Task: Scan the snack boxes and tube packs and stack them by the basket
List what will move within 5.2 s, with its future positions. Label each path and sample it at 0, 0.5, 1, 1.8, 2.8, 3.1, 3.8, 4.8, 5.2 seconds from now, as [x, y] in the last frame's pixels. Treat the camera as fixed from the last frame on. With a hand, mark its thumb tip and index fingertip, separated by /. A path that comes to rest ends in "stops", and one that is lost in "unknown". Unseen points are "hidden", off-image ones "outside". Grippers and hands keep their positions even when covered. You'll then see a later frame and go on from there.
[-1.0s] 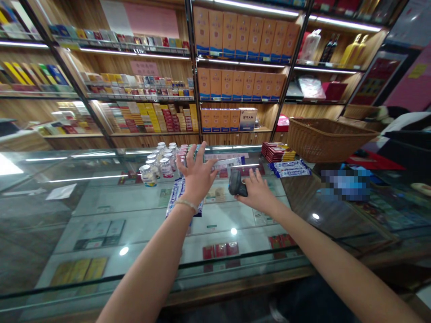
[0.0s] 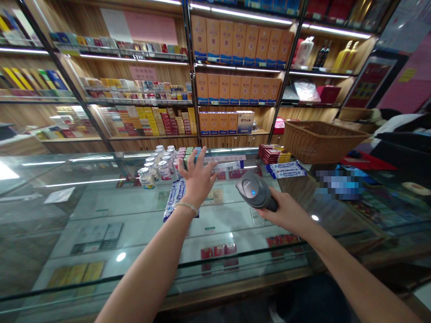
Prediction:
dark gray handheld barcode scanner: [259, 194] [257, 195] [258, 174] [237, 184] [249, 185] stops
blue and white candy tube pack: [226, 166] [225, 167] [220, 162] [220, 163] [228, 166] [234, 170] [237, 170] [240, 166] [269, 156]
left hand: [215, 174]/[217, 168] [215, 174]/[216, 168] [211, 169]/[212, 163] [209, 169]/[210, 164] [218, 174]/[218, 167] [224, 178]/[224, 171] [224, 174]/[224, 165] [227, 171]/[225, 165] [258, 163]/[259, 154]
right hand: [256, 210]/[254, 201] [255, 210]/[253, 200] [258, 186]/[261, 172] [240, 192]/[237, 181] [242, 171]/[243, 158] [246, 171]/[243, 169] [249, 169]/[249, 171] [249, 169]/[249, 162] [280, 159]/[279, 151]

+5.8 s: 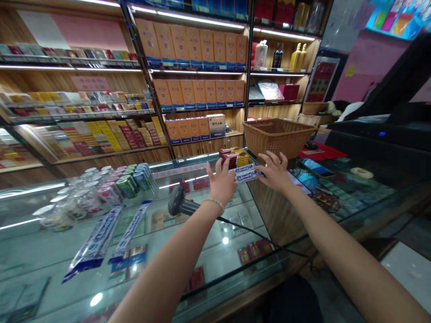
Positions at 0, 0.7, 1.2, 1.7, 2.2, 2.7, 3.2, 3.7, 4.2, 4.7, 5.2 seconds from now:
left hand: [234, 183]/[236, 178] [238, 184]/[241, 181] [236, 181]/[237, 174] [236, 181]/[237, 173] [239, 184]/[237, 168] [239, 186]/[237, 171] [206, 176]/[204, 162] [134, 198]/[135, 190] [127, 222]/[117, 229] [143, 245]/[127, 242] [135, 239]/[129, 239]
right hand: [259, 175]/[255, 171] [262, 178]/[258, 174] [260, 176]/[255, 170] [255, 175]/[253, 167] [252, 177]/[251, 163] [253, 173]/[250, 161] [227, 171]/[225, 157] [181, 183]/[181, 168] [177, 196]/[177, 183] [175, 201]/[177, 186] [171, 205]/[174, 188]

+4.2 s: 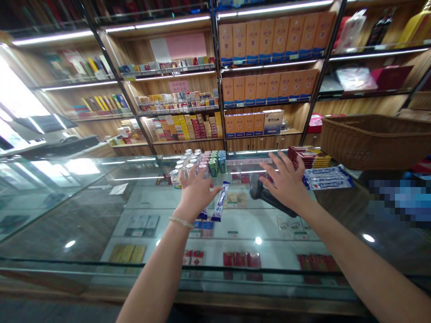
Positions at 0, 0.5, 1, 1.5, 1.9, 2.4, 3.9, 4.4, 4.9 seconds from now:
blue and white candy tube pack: [220, 201] [220, 201] [222, 194] [227, 186] [236, 174] [247, 177] stops
left hand: [220, 187]/[212, 191] [228, 208]/[217, 202] [221, 202]/[217, 201] [221, 195]/[218, 195] [225, 184]/[224, 181] [232, 183]/[231, 179] [237, 183]/[234, 172] [237, 184]/[236, 174] [235, 183]/[232, 177]
right hand: [262, 176]/[260, 165] [259, 180]/[259, 168] [255, 182]/[255, 169] unknown

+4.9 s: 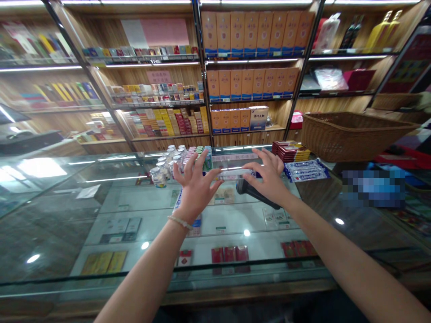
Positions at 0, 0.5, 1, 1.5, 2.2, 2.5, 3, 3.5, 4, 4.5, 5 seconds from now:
dark gray handheld barcode scanner: [253, 190] [253, 190] [247, 184] [249, 180] [246, 174] [239, 183] [238, 185] [238, 185] [239, 182] [246, 180] [242, 189]
blue and white candy tube pack: [232, 174] [222, 168] [223, 170] [221, 169] [216, 168] stops
left hand: [221, 180]/[218, 174] [207, 175]/[205, 171] [208, 177]/[206, 173] [207, 176]/[206, 172] [203, 175]/[202, 171] stops
right hand: [245, 173]/[244, 170] [241, 191]/[251, 163] [241, 197]/[250, 175] [251, 192]/[251, 181] [247, 190]/[243, 181] [239, 198]/[237, 191] [241, 200]/[238, 196] [241, 201]/[237, 195] [239, 198]/[236, 181] [250, 189]/[249, 176] [247, 197]/[244, 184]

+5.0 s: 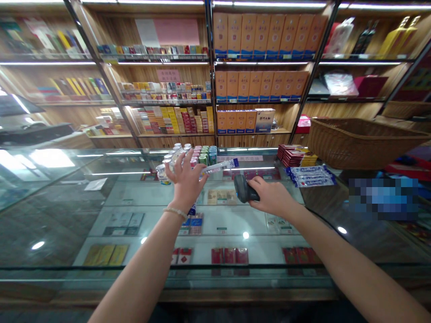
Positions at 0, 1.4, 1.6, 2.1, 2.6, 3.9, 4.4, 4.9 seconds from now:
dark gray handheld barcode scanner: [246, 190] [256, 194] stops
blue and white candy tube pack: [220, 167] [229, 170] [238, 173] [244, 175] [245, 173] [247, 178] [249, 175] [258, 175]
left hand: [207, 174]/[205, 171] [214, 176]/[213, 172] [223, 179]/[222, 174] [229, 182]/[229, 175] [229, 178]/[230, 175] [232, 177]/[231, 182] [236, 183]/[231, 172] [240, 180]/[238, 174]
right hand: [251, 199]/[249, 186] [252, 178]/[255, 167] [255, 177]/[254, 164] [256, 178]/[255, 171] [259, 174]/[257, 172] [257, 178]/[259, 172] [260, 175]/[261, 170] [269, 178]/[270, 169]

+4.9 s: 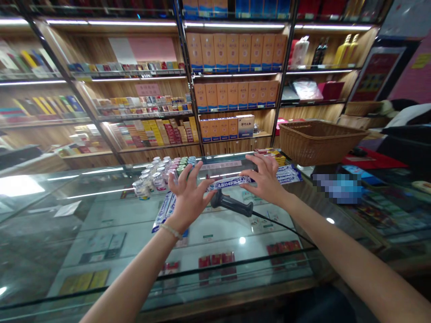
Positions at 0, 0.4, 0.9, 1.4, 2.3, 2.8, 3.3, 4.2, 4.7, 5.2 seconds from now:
blue and white candy tube pack: [230, 182] [252, 178] [273, 176] [285, 172] [285, 167] stops
left hand: [214, 189]/[212, 184] [235, 184]/[233, 180] [260, 181]/[259, 178] [271, 178]/[271, 175] [276, 181]/[276, 179] [277, 183]/[276, 179] [279, 182]/[277, 177] [277, 180]/[276, 178] [279, 182]/[278, 170] [281, 182]/[278, 164]
right hand: [240, 184]/[241, 176] [261, 179]/[261, 173] [284, 176]/[283, 172] [295, 174]/[293, 170] [299, 178]/[296, 174] [298, 178]/[295, 174] [296, 177]/[294, 174] [295, 176]/[294, 173] [291, 178]/[291, 169] [289, 179]/[287, 164]

